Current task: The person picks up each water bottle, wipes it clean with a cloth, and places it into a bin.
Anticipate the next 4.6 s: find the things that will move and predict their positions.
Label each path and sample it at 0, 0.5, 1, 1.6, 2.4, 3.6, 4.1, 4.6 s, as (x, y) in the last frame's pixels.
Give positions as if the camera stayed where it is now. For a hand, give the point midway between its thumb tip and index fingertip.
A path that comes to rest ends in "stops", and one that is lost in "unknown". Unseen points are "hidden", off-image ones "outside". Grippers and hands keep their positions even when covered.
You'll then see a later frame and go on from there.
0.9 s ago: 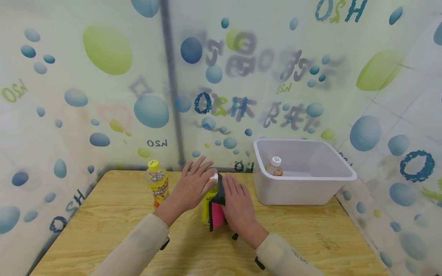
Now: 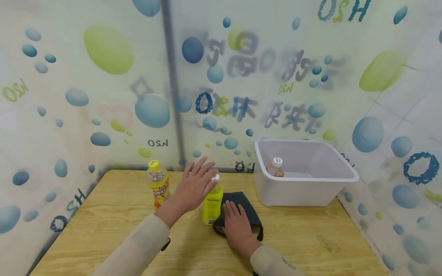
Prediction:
black and pink cloth: (238, 213) (224, 216) (217, 206) (219, 206) (236, 216) (233, 211) (229, 211) (226, 203)
right hand: (219, 218) (219, 198) (215, 187) (218, 189) (218, 213) (231, 203) (228, 197) (224, 186)

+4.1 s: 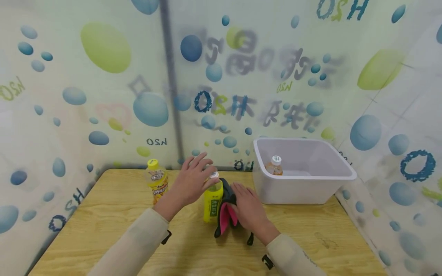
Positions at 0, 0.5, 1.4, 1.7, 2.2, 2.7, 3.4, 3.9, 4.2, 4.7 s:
black and pink cloth: (229, 209) (225, 202) (221, 203) (221, 205) (234, 209) (231, 211) (218, 204) (219, 203) (219, 205) (233, 210)
right hand: (227, 195) (223, 184) (219, 187) (221, 193) (219, 212) (219, 207) (217, 185) (219, 189) (222, 193) (220, 210)

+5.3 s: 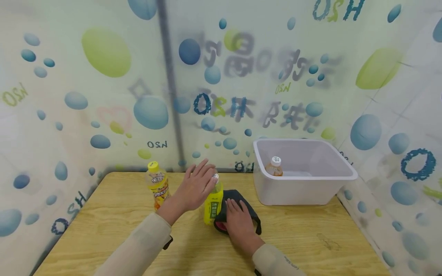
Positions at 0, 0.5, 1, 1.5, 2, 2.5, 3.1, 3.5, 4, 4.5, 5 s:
black and pink cloth: (236, 211) (223, 212) (219, 205) (219, 204) (220, 207) (233, 211) (236, 210) (236, 211) (229, 215) (224, 215) (225, 205)
right hand: (220, 214) (222, 197) (217, 187) (218, 189) (221, 195) (220, 209) (220, 217) (219, 214) (219, 207) (220, 197) (226, 189)

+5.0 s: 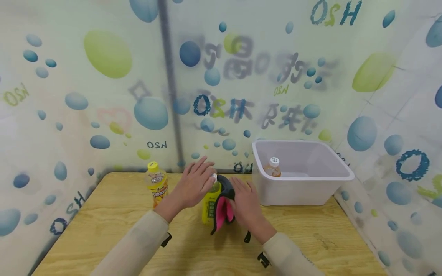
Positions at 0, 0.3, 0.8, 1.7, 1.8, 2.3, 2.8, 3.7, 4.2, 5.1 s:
black and pink cloth: (224, 205) (229, 202) (230, 198) (221, 201) (221, 202) (224, 209) (236, 211) (222, 208) (219, 201) (225, 213)
right hand: (225, 189) (230, 187) (232, 183) (219, 185) (220, 186) (222, 196) (221, 212) (223, 193) (219, 186) (220, 203)

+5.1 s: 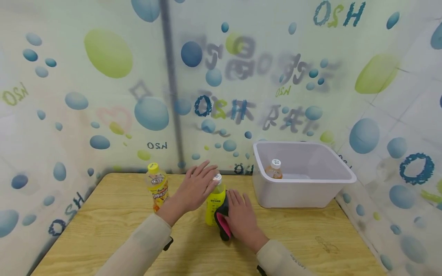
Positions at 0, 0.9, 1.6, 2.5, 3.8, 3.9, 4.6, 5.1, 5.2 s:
yellow drink bottle with white cap: (215, 202) (215, 202) hidden (212, 202) (215, 202) (215, 201) (208, 200) (204, 201) (204, 200)
black and pink cloth: (226, 215) (237, 215) (223, 207) (222, 205) (239, 213) (239, 213) (234, 211) (249, 210) (257, 209)
right hand: (221, 205) (221, 212) (223, 191) (222, 192) (222, 218) (222, 217) (233, 206) (254, 198) (259, 198)

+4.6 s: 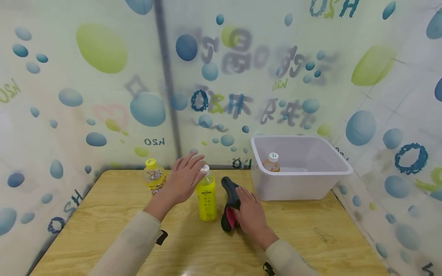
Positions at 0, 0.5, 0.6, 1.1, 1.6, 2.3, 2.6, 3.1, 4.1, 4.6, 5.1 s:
yellow drink bottle with white cap: (207, 195) (203, 196) (202, 195) (198, 194) (196, 192) (200, 188) (209, 179) (235, 161) (298, 139) (293, 156) (291, 163)
black and pink cloth: (232, 205) (247, 203) (255, 203) (245, 220) (236, 221) (239, 224) stops
left hand: (202, 169) (199, 169) (198, 168) (192, 168) (190, 166) (194, 161) (201, 152) (228, 131) (292, 117) (290, 136) (289, 148)
right hand: (231, 200) (252, 192) (257, 192) (227, 218) (210, 228) (255, 195) (296, 174) (309, 170) stops

